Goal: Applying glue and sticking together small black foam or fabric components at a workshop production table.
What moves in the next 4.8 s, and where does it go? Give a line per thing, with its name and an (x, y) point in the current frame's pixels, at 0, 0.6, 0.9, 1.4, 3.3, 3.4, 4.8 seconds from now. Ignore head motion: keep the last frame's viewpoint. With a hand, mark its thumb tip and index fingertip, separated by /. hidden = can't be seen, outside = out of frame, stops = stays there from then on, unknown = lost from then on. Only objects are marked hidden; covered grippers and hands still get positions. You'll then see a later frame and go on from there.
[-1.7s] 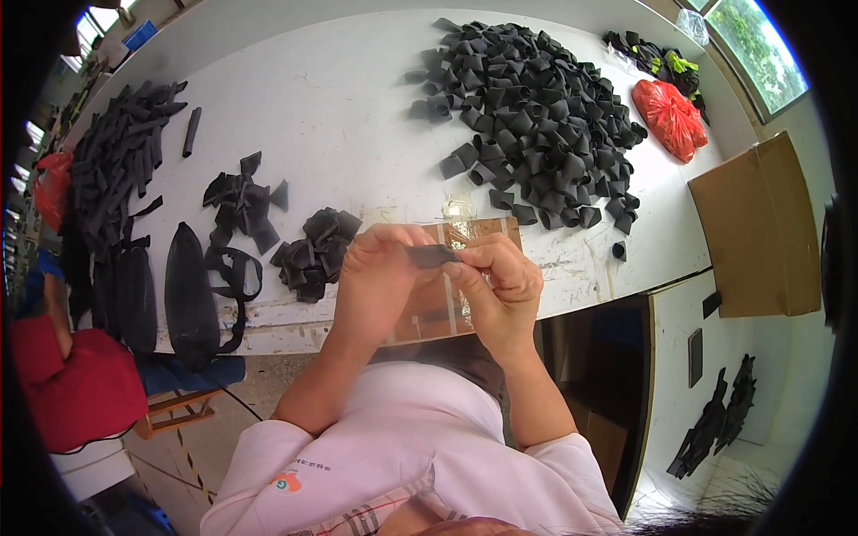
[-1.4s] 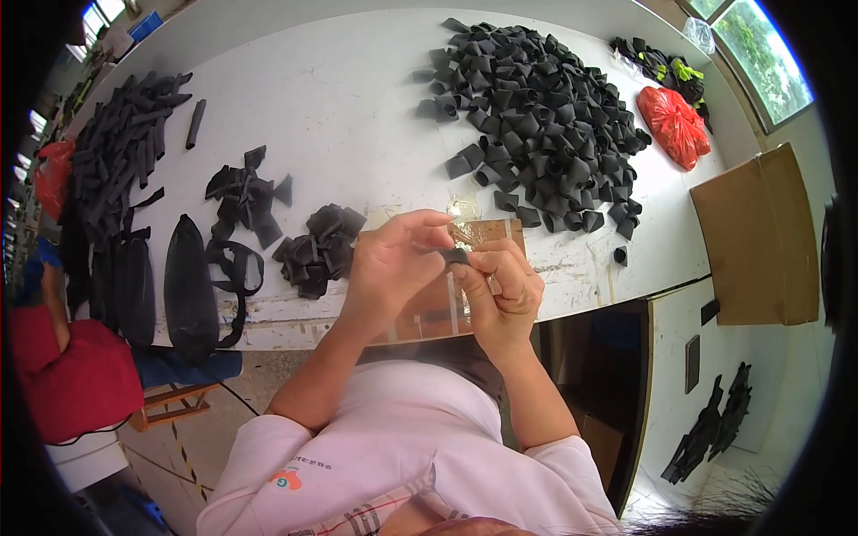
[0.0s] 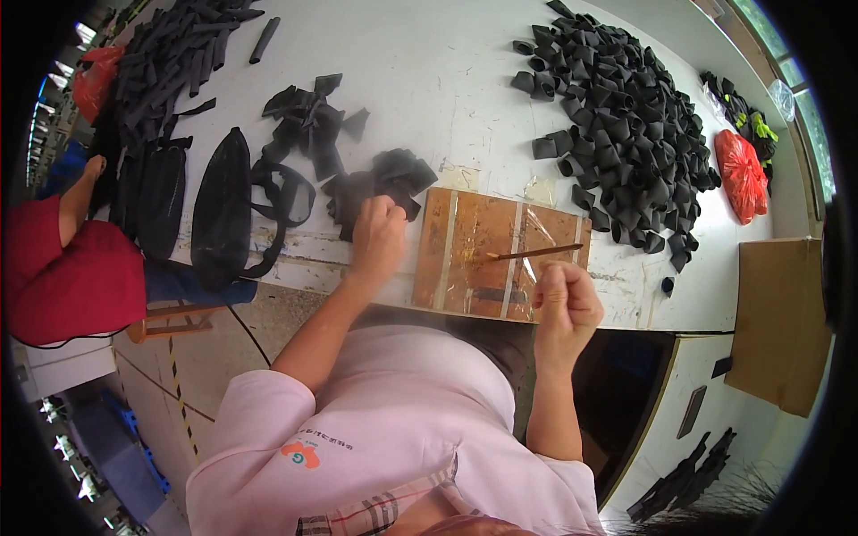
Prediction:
small black fabric piece: hidden hidden (427, 208) (483, 276) (551, 245) (545, 244) (668, 177)
left hand: (400, 223)/(400, 218) (400, 225)/(404, 217) (409, 213)/(406, 211) (462, 258)/(473, 260) (529, 250)/(547, 222) (522, 247)/(542, 222) (508, 228)/(502, 225)
right hand: (554, 268)/(543, 271) (464, 266)/(466, 272) (461, 262)/(462, 265) (501, 259)/(492, 265) (577, 227)/(564, 253) (569, 225)/(556, 251) (664, 212)/(649, 197)

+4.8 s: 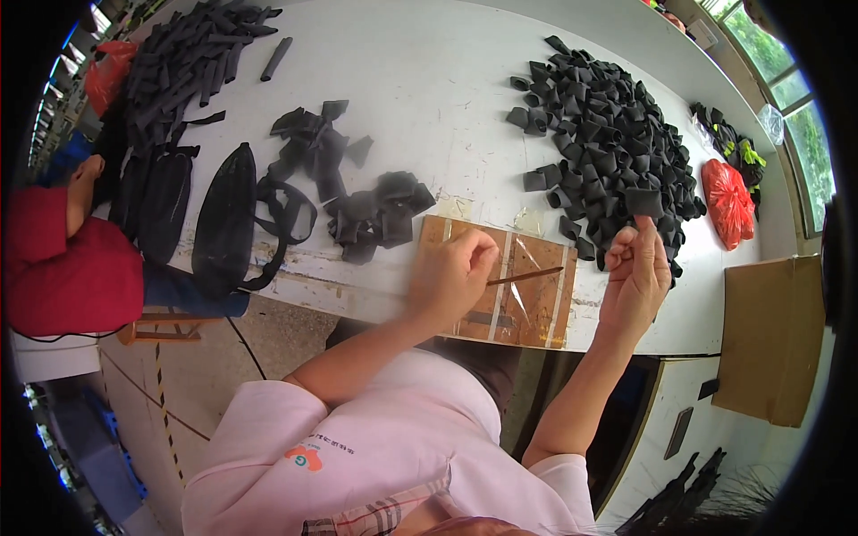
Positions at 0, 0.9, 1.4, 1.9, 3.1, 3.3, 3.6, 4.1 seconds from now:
small black fabric piece: hidden (434, 244) (488, 286) (485, 282) (534, 285) (521, 278) (533, 270) (520, 256)
left hand: (494, 254)/(489, 252) (438, 231)/(438, 238) (479, 307)/(478, 297) (469, 299)/(467, 295) (509, 274)/(528, 252) (507, 265)/(523, 249) (535, 262)/(545, 233) (492, 230)/(505, 230)
right hand: (640, 236)/(626, 223) (468, 287)/(467, 281) (501, 280)/(492, 288) (488, 298)/(499, 290) (563, 259)/(548, 280) (545, 256)/(533, 276) (546, 269)/(548, 257) (525, 278)/(554, 253)

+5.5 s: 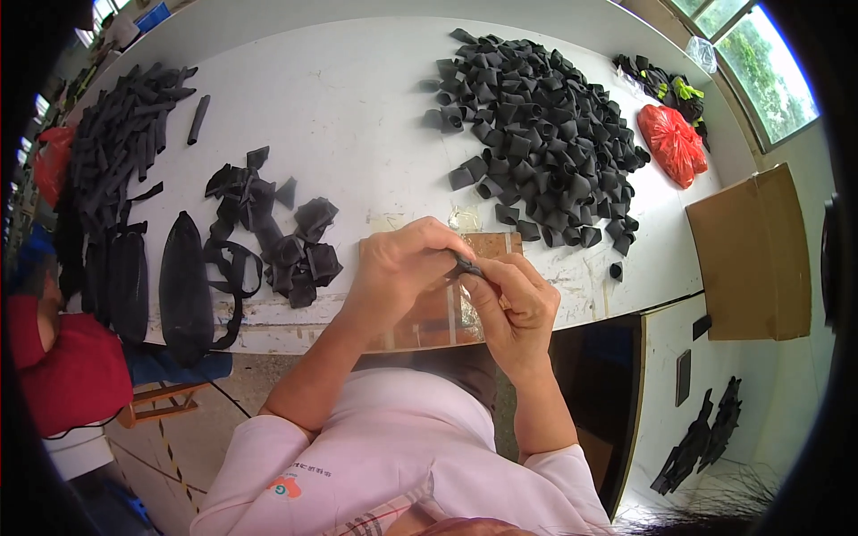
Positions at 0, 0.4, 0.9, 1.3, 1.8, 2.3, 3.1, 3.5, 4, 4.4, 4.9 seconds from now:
small black fabric piece: (465, 267) (470, 269) (488, 265) (486, 261) hidden hidden hidden hidden hidden hidden hidden
small black fabric piece: hidden hidden hidden hidden hidden (383, 252) (432, 319) (435, 319) (438, 313) (445, 315) (462, 304)
left hand: (457, 263)/(465, 257) (469, 266)/(477, 265) (477, 271)/(486, 263) (478, 267)/(484, 258) (337, 214)/(329, 207) (377, 263)/(370, 250) (408, 306)/(416, 303) (423, 320)/(425, 316) (430, 321)/(430, 317) (434, 318)/(435, 294) (427, 304)/(437, 271)
right hand: (466, 284)/(472, 268) (472, 282)/(475, 281) (479, 266)/(487, 289) (483, 265)/(487, 285) (533, 262)/(507, 268) (426, 321)/(424, 328) (438, 298)/(428, 305) (440, 303)/(435, 311) (434, 326)/(442, 311) (454, 310)/(454, 304) (478, 284)/(472, 305)

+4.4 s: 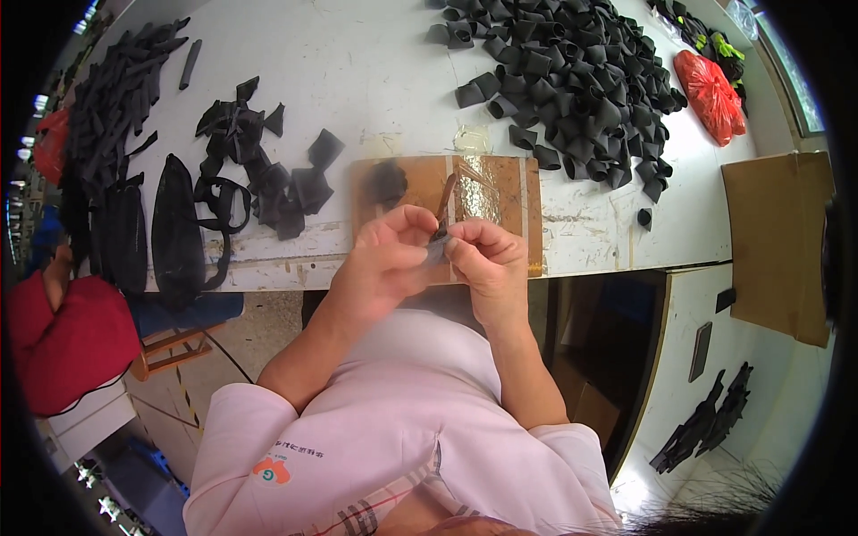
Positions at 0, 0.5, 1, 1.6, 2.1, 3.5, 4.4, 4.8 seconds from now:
small black fabric piece: (438, 248) (448, 233) (446, 196) (429, 190) (502, 196) hidden hidden hidden
left hand: (422, 250)/(426, 221) (403, 232)/(416, 190) (440, 183)/(438, 132) (381, 171)/(397, 170) (425, 235)/(421, 194) (323, 145)/(317, 146) (407, 231)/(406, 233) (404, 238)/(405, 236)
right hand: (451, 243)/(451, 235) (467, 208)/(462, 236) (467, 174)/(463, 181) (462, 212)/(464, 187) (513, 219)/(498, 233) (442, 237)/(444, 233) (418, 255)/(433, 246) (423, 249)/(429, 235)

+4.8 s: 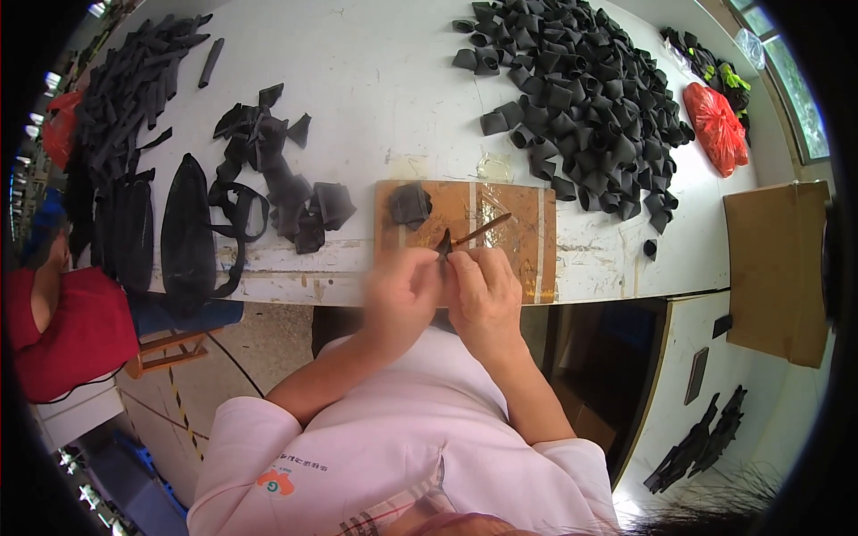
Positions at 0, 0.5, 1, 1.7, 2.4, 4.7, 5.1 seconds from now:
small black fabric piece: (444, 249) (469, 266) (483, 230) (470, 213) hidden hidden hidden
small black fabric piece: (412, 206) (412, 206) hidden hidden (417, 207) (469, 267) (486, 228)
left hand: (430, 261)/(432, 260) (442, 251)/(444, 237) (468, 212)/(475, 186) (430, 187)/(441, 202) (410, 200)/(398, 183) (436, 246)/(445, 229) (469, 212)/(469, 173)
right hand: (448, 273)/(456, 260) (484, 260)/(477, 276) (494, 209)/(485, 227) (485, 233)/(504, 218) (519, 232)/(503, 242) (493, 252)/(480, 271) (499, 208)/(489, 228)

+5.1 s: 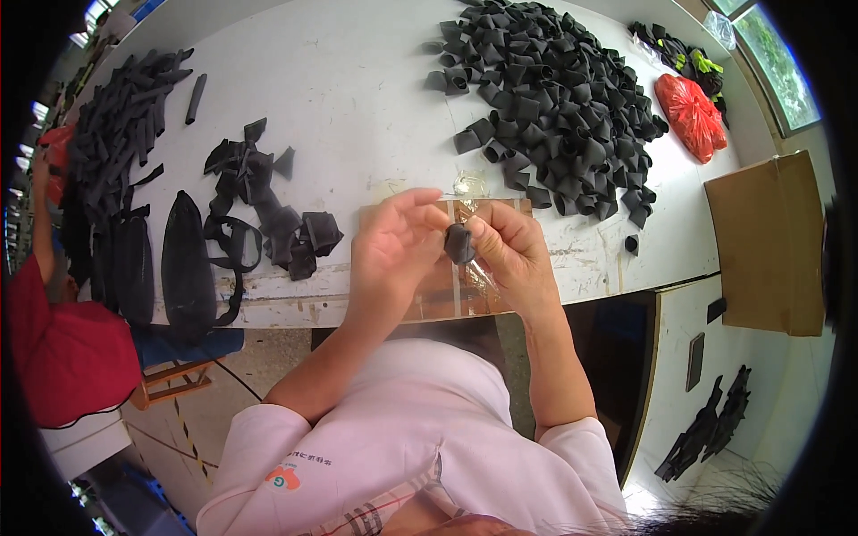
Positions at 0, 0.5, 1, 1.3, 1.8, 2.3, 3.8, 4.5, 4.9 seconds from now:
small black fabric piece: (459, 244) (443, 229) (454, 240) (461, 236) (470, 258) (445, 282) hidden hidden hidden
small black fabric piece: (391, 228) (391, 228) (391, 228) (391, 228) (391, 228) (391, 228) (430, 279) (454, 289) (445, 278)
left hand: (440, 232)/(439, 195) (395, 217)/(409, 216) (442, 229)/(449, 216) (454, 234)/(464, 226) (446, 281)/(441, 257) (432, 293)/(431, 293) (429, 271)/(424, 264) (435, 274)/(442, 284) (435, 280)/(437, 282)
right hand: (469, 224)/(462, 244) (453, 251)/(470, 231) (463, 252)/(470, 243) (460, 240)/(471, 241) (494, 265)/(472, 284) (454, 295)/(457, 289) (461, 290)/(462, 294) (460, 286)/(450, 290) (453, 278)/(467, 269)

